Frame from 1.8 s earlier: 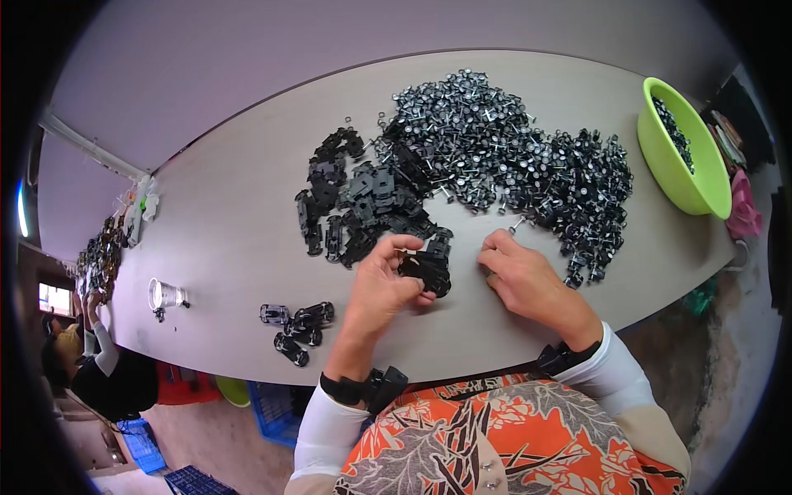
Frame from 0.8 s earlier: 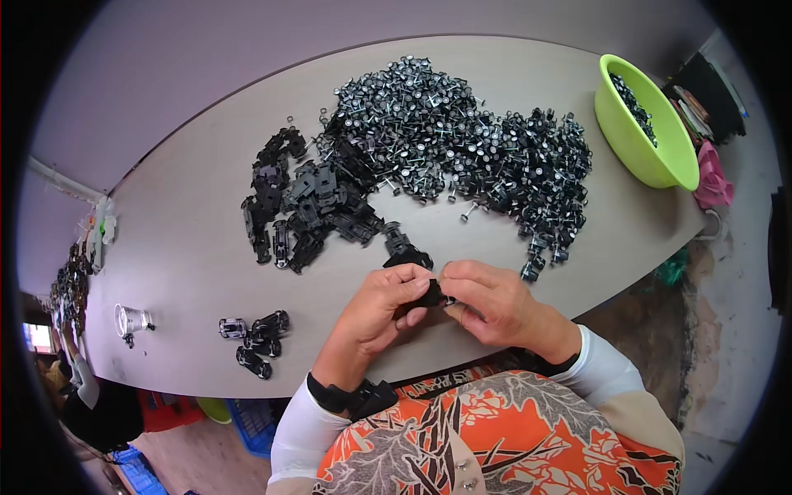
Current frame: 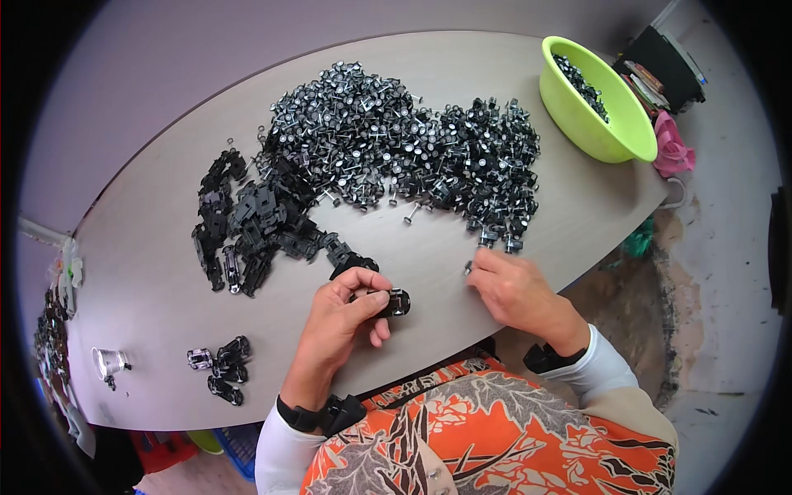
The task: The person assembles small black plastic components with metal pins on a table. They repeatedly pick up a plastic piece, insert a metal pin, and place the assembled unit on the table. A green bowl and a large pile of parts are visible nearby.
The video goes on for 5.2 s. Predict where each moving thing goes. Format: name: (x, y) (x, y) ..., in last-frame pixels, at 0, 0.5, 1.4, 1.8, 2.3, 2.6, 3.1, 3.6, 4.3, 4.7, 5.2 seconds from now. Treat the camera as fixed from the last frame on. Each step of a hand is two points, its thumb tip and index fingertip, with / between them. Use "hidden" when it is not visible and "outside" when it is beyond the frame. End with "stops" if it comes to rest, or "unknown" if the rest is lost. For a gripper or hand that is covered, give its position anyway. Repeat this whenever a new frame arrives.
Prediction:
black toy car chassis: (387, 302) (389, 300) (387, 301) (387, 301) (387, 301) (387, 301) (387, 301) (398, 295) (391, 290) (396, 291) (278, 343)
small motor with wheeled axle: (470, 267) hidden hidden (462, 266) (462, 266) (445, 267) (458, 262) (418, 292) (399, 287) (399, 287) hidden
left hand: (384, 293)/(385, 287) (387, 292)/(388, 285) (186, 347)/(176, 339) (128, 372)/(126, 371) (276, 340)/(278, 323) (353, 281)/(341, 261) (375, 301)/(369, 271) (411, 310)/(409, 296) (388, 286)/(394, 294) (387, 285)/(400, 289) (389, 320)/(374, 316)
right hand: (480, 286)/(484, 286) (463, 265)/(454, 256) (464, 255)/(461, 248) (478, 251)/(474, 250) (479, 263)/(473, 252) (453, 269)/(445, 262) (471, 265)/(463, 260) (430, 294)/(426, 292) (420, 293)/(408, 291) (415, 295)/(413, 295) (388, 330)/(366, 320)

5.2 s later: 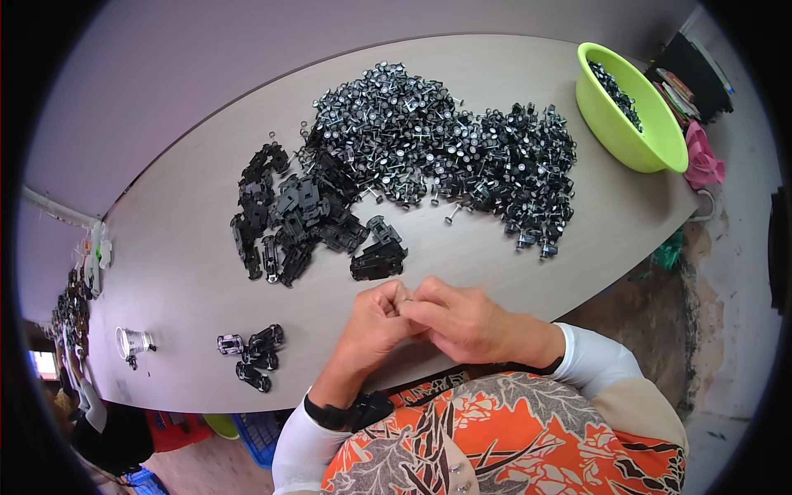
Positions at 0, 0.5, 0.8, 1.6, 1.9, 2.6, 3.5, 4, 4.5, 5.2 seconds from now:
black toy car chassis: (313, 332) (229, 357) (230, 354) (231, 344) stops
black toy car chassis: (377, 266) (377, 266) (377, 266) (423, 278) (425, 285) (440, 302) (439, 285) (430, 287) (434, 298) (294, 358)
metal axle with wheels: (453, 214) (454, 236) (455, 249) (444, 277) (444, 283) hidden hidden hidden hidden hidden
small motor with wheeled axle: hidden hidden hidden hidden hidden (522, 243) (475, 289) (441, 286) (441, 295) hidden
left hand: (425, 317)/(410, 312) (237, 356)/(228, 363) (288, 320)/(270, 298) (427, 275)/(430, 268) (424, 269)/(427, 274) (434, 288)/(438, 297) (424, 276)/(433, 265) (422, 275)/(435, 275) (425, 283)/(427, 297) (300, 356)/(292, 354)
right hand: (424, 327)/(405, 315) (452, 230)/(443, 227) (455, 256)/(451, 244) (453, 288)/(443, 261) (450, 296)/(438, 272) (531, 246)/(525, 238) (485, 285)/(480, 282) (455, 292)/(450, 290) (451, 302)/(447, 303) (440, 288)/(425, 276)

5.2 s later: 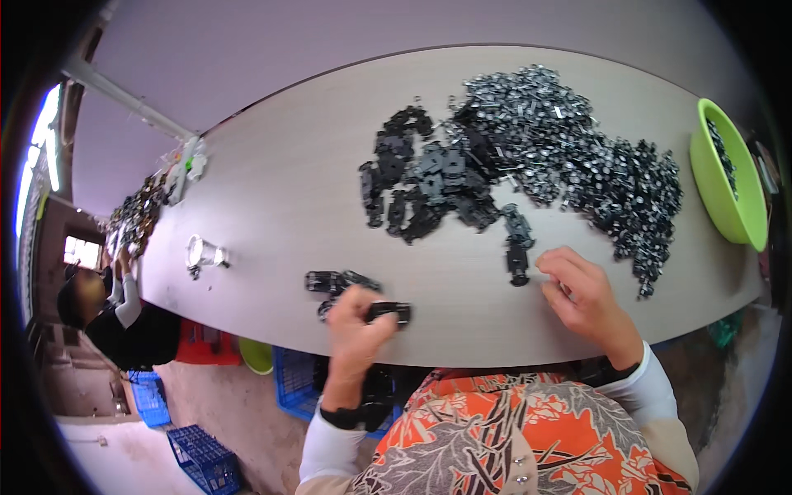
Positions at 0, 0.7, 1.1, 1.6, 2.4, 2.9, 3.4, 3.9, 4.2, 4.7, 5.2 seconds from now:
black toy car chassis: (517, 264) (530, 268) (524, 295) (509, 265) (532, 258) (527, 256) (532, 263) (528, 254) (534, 273) (535, 280) (540, 281)
bunch of assembled toy car chassis: (340, 288) (320, 279) (321, 297) stops
metal axle with wheels: hidden hidden hidden hidden (556, 294) (556, 294) (549, 310) (545, 291) (548, 284) (545, 289) hidden
left hand: (389, 315)/(382, 311) (361, 313)/(345, 281) (507, 310)/(511, 281) (492, 276)/(506, 249) (525, 266)/(526, 252) (521, 260)/(521, 249) (525, 268)/(523, 254) (529, 255)/(525, 234) (530, 264)/(528, 261) (532, 263)/(534, 275) (537, 275)/(535, 281)
right hand: (547, 285)/(539, 270) (530, 294)/(524, 276) (563, 238)/(558, 224) (577, 262)/(573, 250) (568, 280)/(569, 257) (554, 321)/(551, 302) (550, 321)/(552, 303) (543, 301)/(548, 275) (548, 294)/(553, 267) (539, 301)/(545, 272) (535, 300)/(552, 269)

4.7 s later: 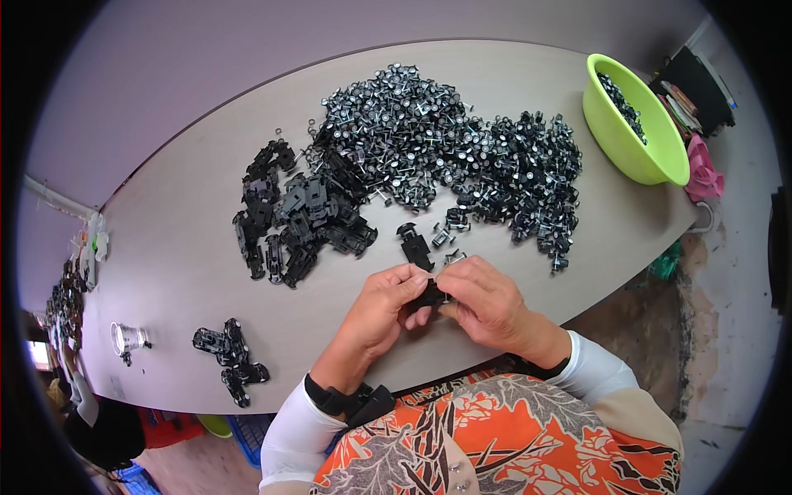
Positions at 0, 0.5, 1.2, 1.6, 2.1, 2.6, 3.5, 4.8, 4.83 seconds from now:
black toy car chassis: (427, 295) (431, 296) (415, 284) (419, 284) (426, 286) (433, 293) (365, 338) hidden hidden
left hand: (424, 274)/(430, 285) (431, 286)/(432, 291) (418, 277)/(417, 269) (401, 256)/(431, 267) (416, 269)/(417, 285) (421, 276)/(417, 294) (365, 338)/(350, 337) (424, 256)/(418, 247) (429, 261)/(425, 252)
right hand: (443, 309)/(437, 282) (437, 310)/(442, 280) (452, 242)/(435, 236) (444, 277)/(438, 272) (449, 290)/(441, 285) (453, 295)/(454, 296) (461, 290)/(456, 276) (469, 279)/(465, 257) (468, 278)/(464, 256)

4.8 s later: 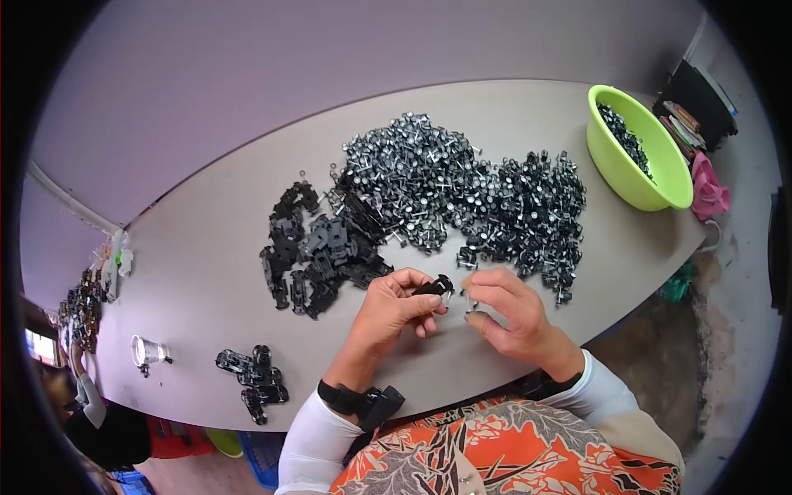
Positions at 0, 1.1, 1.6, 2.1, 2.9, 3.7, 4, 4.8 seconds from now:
black toy car chassis: (432, 288) (431, 329) (449, 328) (449, 330) (451, 329) (426, 338) (354, 370) hidden
bunch of assembled toy car chassis: (254, 380) (254, 380) (254, 380) (254, 380) (254, 380) (254, 380) (254, 380) (238, 376)
small motor with wheeled axle: hidden hidden hidden (532, 310) (464, 330) hidden hidden hidden
left hand: (439, 298)/(435, 290) (429, 322)/(430, 327) (444, 327)/(449, 319) (446, 330)/(454, 319) (436, 308)/(460, 319) (443, 342)/(430, 348) (357, 370)/(341, 370) (265, 375)/(247, 357)
right hand: (475, 313)/(469, 294) (494, 305)/(487, 288) (549, 300)/(548, 287) (537, 317)/(538, 314) (479, 338)/(477, 331) (444, 354)/(430, 344) (450, 318)/(445, 298) (453, 305)/(451, 295)

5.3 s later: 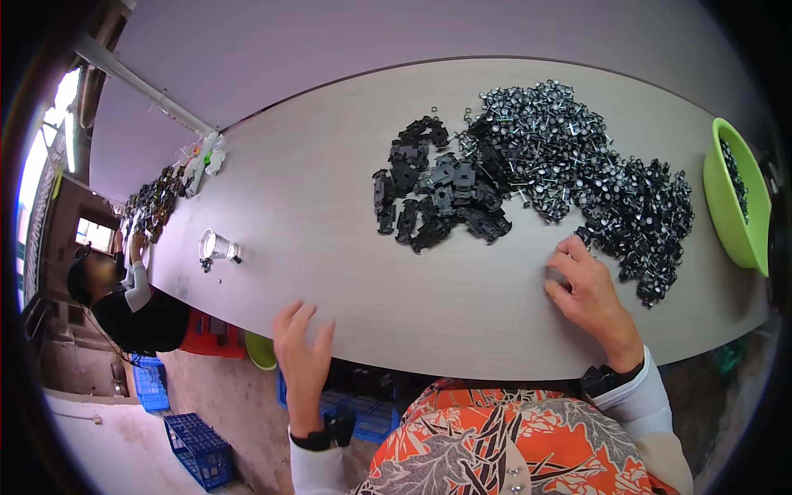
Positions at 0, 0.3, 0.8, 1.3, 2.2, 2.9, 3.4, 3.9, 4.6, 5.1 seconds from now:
black toy car chassis: hidden hidden (515, 266) (551, 292) (551, 309) (543, 294) (543, 295) (537, 293) (551, 291) (547, 296)
metal axle with wheels: hidden hidden (561, 277) (565, 297) (562, 311) hidden hidden hidden hidden hidden
small motor with wheeled axle: hidden hidden hidden hidden hidden hidden (591, 279) (572, 306) (559, 293) (553, 296)
left hand: (326, 324)/(313, 307) (425, 240)/(417, 225) (519, 276)/(518, 262) (551, 273)/(551, 284) (561, 277)/(558, 307) (549, 275)/(545, 287) (548, 276)/(549, 280) (543, 267)/(546, 277) (547, 283)/(559, 286) (545, 284)/(541, 299)
right hand: (553, 285)/(554, 270) (551, 281)/(552, 265) (558, 287)/(559, 267) (559, 305)/(567, 285) (554, 325)/(568, 304) (584, 282)/(588, 264) (601, 281)/(599, 282) (582, 310)/(583, 306) (565, 297)/(566, 296) (560, 305)/(558, 305)

